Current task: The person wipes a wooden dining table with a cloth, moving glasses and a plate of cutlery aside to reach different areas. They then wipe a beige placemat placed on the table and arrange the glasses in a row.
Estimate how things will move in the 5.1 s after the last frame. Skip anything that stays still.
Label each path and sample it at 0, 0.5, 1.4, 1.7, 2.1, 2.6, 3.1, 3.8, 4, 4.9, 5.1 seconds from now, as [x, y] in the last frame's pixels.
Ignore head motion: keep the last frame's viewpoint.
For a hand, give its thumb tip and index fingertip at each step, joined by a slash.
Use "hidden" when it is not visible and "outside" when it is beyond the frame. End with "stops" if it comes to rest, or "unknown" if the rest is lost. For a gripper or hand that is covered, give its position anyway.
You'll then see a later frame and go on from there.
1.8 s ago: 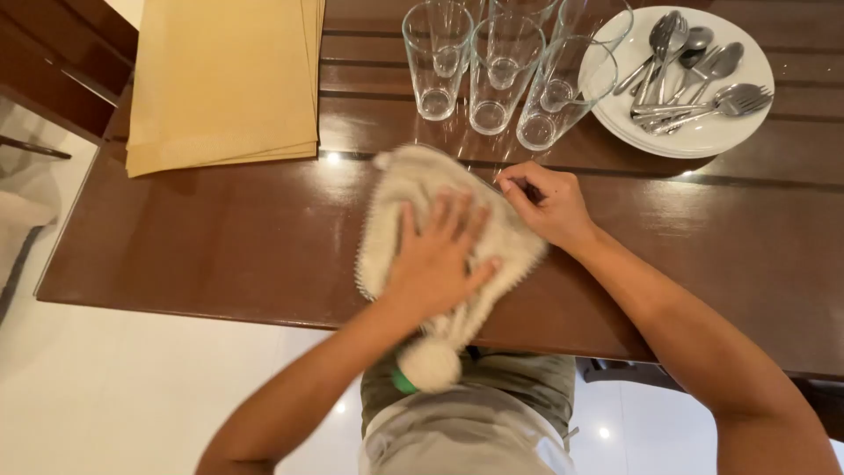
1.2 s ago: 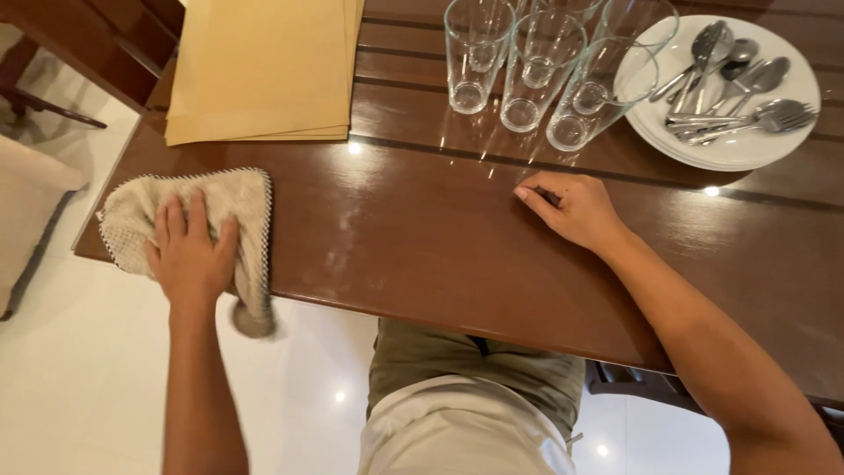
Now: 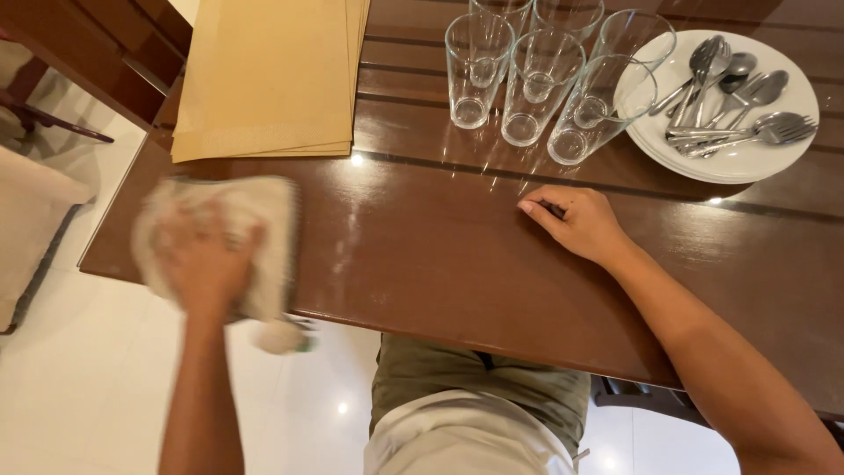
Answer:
beige cloth with pom-pom: [218, 245] [308, 255] [409, 203] [409, 203] [378, 160] [371, 113] [369, 91] outside outside [376, 116] [389, 55]
stack of tan placemats: [269, 61] [269, 61] [270, 54] [251, 53] [246, 53] stops
left hand: [260, 225]/[210, 202] [373, 256]/[338, 205] [362, 121]/[334, 91] [329, 113]/[296, 95] [333, 67]/[321, 49] [325, 68]/[317, 52] [413, 133]/[408, 92] outside outside [415, 130]/[412, 95] [429, 60]/[427, 32]
right hand: [526, 205]/[521, 209] [518, 207]/[518, 206] [521, 209]/[518, 197] [469, 230]/[465, 202] [362, 181]/[367, 134] [353, 139]/[361, 102] [394, 179]/[412, 191] [399, 173]/[396, 143] [397, 168]/[393, 138] [395, 200]/[414, 197] [398, 195]/[414, 190]

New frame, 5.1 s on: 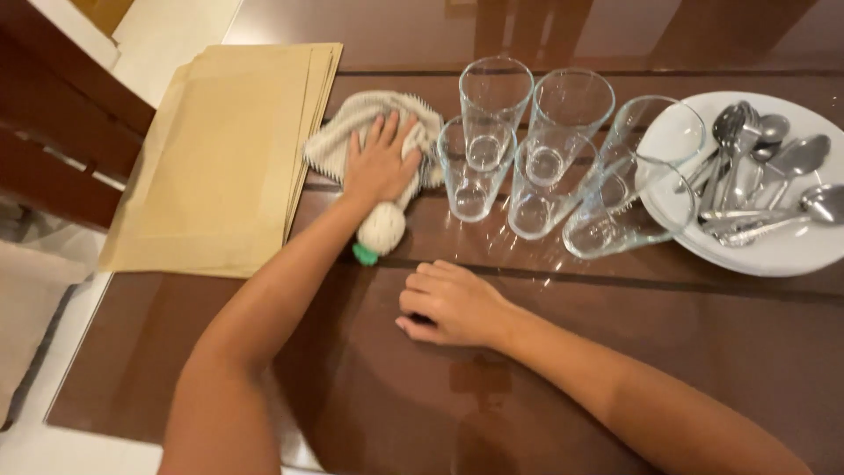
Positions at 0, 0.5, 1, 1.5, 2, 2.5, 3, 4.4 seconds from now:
beige cloth with pom-pom: [376, 145] [383, 28] [393, 34] [374, 177] [362, 209] [382, 65] [418, 12] [485, 34]
left hand: [420, 149]/[415, 118] [431, 15]/outside [428, 33]/[422, 11] [407, 207]/[407, 161] [399, 227]/[395, 180] [424, 59]/[410, 33] [463, 12]/outside [511, 54]/[524, 32]
right hand: [397, 321]/[415, 312] [397, 310]/[384, 287] [394, 308]/[381, 278] [397, 325]/[392, 304] [393, 371]/[408, 355] [386, 366]/[392, 350] [392, 343]/[403, 345] [396, 344]/[403, 343]

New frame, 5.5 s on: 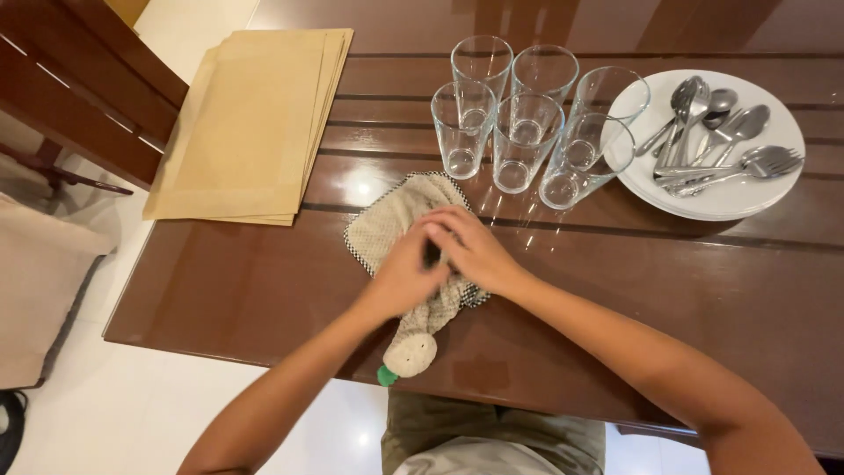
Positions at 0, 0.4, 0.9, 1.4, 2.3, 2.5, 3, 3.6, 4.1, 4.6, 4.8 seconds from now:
beige cloth with pom-pom: [417, 248] [450, 275] [435, 233] [433, 239] [443, 294] [459, 263] [442, 265] [430, 263] [454, 241] [371, 229] [411, 229]
clear drinking glass: [463, 131] [462, 133] [373, 133] [332, 139] [338, 132] [351, 131] [399, 100] [410, 92] stops
left hand: [452, 271]/[457, 229] [490, 170]/[424, 107] [398, 152]/[340, 111] [357, 152]/[298, 122] [359, 146]/[304, 114] [373, 145]/[317, 110] [415, 113]/[373, 73] [442, 240]/[440, 219] [497, 260]/[484, 199] [389, 230]/[378, 191] [436, 241]/[416, 190]
right hand: [431, 231]/[421, 224] [479, 304]/[473, 264] [399, 246]/[414, 193] [413, 263]/[404, 209] [429, 335]/[419, 270] [436, 282]/[438, 217] [421, 292]/[416, 230] [427, 273]/[415, 257] [504, 252]/[501, 255] [510, 252]/[497, 260] [506, 256]/[496, 265]

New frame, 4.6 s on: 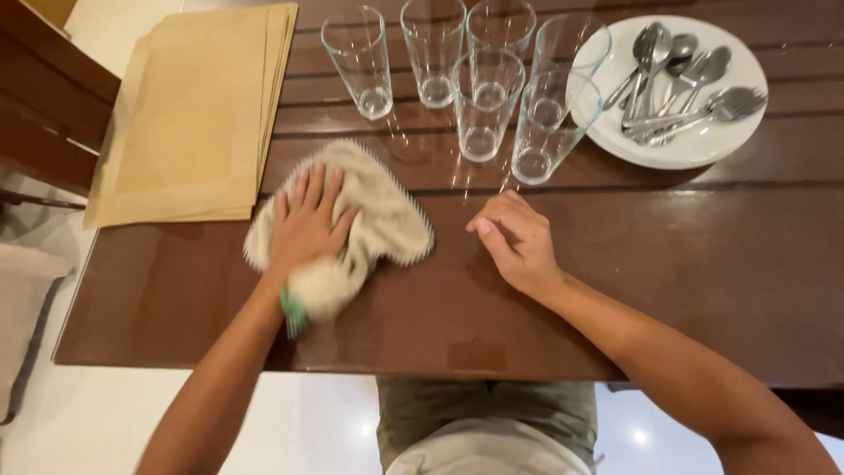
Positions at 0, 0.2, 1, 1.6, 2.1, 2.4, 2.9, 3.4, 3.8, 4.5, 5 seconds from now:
beige cloth with pom-pom: [338, 214] [380, 209] [627, 302] [648, 289] [606, 300] [754, 263] [611, 308] [619, 293] [716, 300] [752, 297] [727, 316]
left hand: [357, 213]/[340, 172] [407, 219]/[381, 167] [500, 288]/[502, 240] [536, 239]/[557, 209] [537, 235]/[550, 216] [541, 247]/[550, 214] [545, 246]/[552, 210] [546, 251]/[550, 209] [548, 256]/[550, 213] [550, 258]/[550, 216] [548, 263]/[549, 219]
right hand: [481, 219]/[470, 230] [477, 223]/[469, 234] [606, 287]/[633, 231] [590, 289]/[632, 227] [569, 290]/[595, 232] [722, 236]/[780, 199] [570, 319]/[589, 254] [554, 290]/[583, 225] [671, 268]/[713, 214] [702, 239]/[755, 202] [690, 283]/[736, 236]

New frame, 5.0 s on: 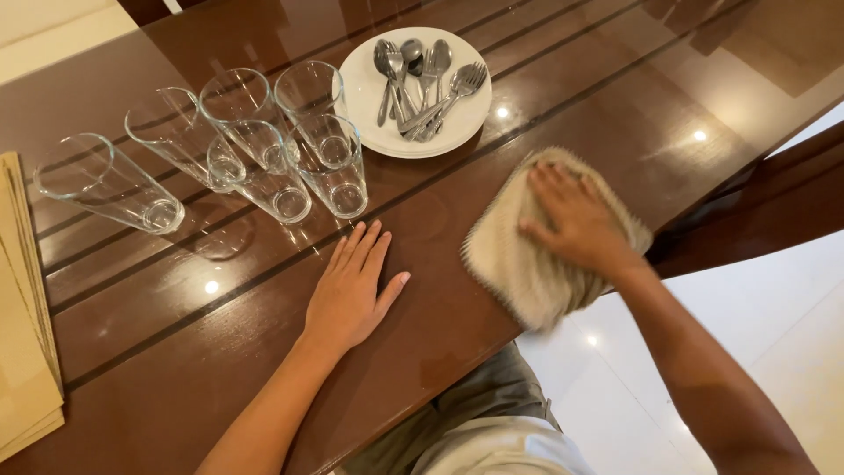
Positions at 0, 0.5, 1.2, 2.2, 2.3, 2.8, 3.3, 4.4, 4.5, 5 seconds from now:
beige cloth with pom-pom: [557, 237] [557, 204] [556, 130] [625, 133] [616, 110] [620, 116] [580, 77] [454, 6] outside outside
left hand: [405, 277]/[387, 238] [405, 280]/[387, 239] [408, 281]/[387, 238] [406, 279]/[385, 232] [406, 279]/[385, 231] [419, 279]/[411, 236] [475, 234]/[466, 189] [465, 197]/[475, 183] [467, 196]/[474, 179] [475, 202]/[475, 184]
right hand: [520, 227]/[528, 175] [511, 186]/[547, 149] [512, 141]/[537, 95] [594, 119]/[636, 95] [581, 96]/[620, 73] [586, 104]/[624, 80] [550, 69]/[583, 40] [446, 28]/outside [485, 6]/outside outside

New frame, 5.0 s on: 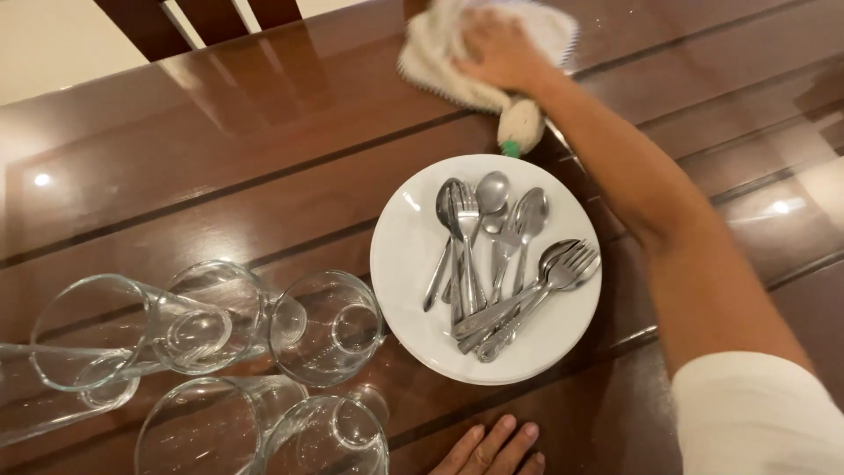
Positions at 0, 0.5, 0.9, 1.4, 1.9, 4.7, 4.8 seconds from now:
beige cloth with pom-pom: [485, 50] [639, 55] [449, 62] [728, 74] [798, 202] [823, 75] [815, 81]
left hand: [534, 474]/[541, 448] outside/[540, 451] outside/[546, 441] outside/[539, 453] outside/[546, 474] unknown
right hand: [450, 60]/[459, 28] [611, 51]/[628, 15] [419, 83]/[413, 48] [694, 69]/[717, 37] [751, 196]/[792, 169] [779, 58]/[811, 39] [762, 72]/[792, 52]

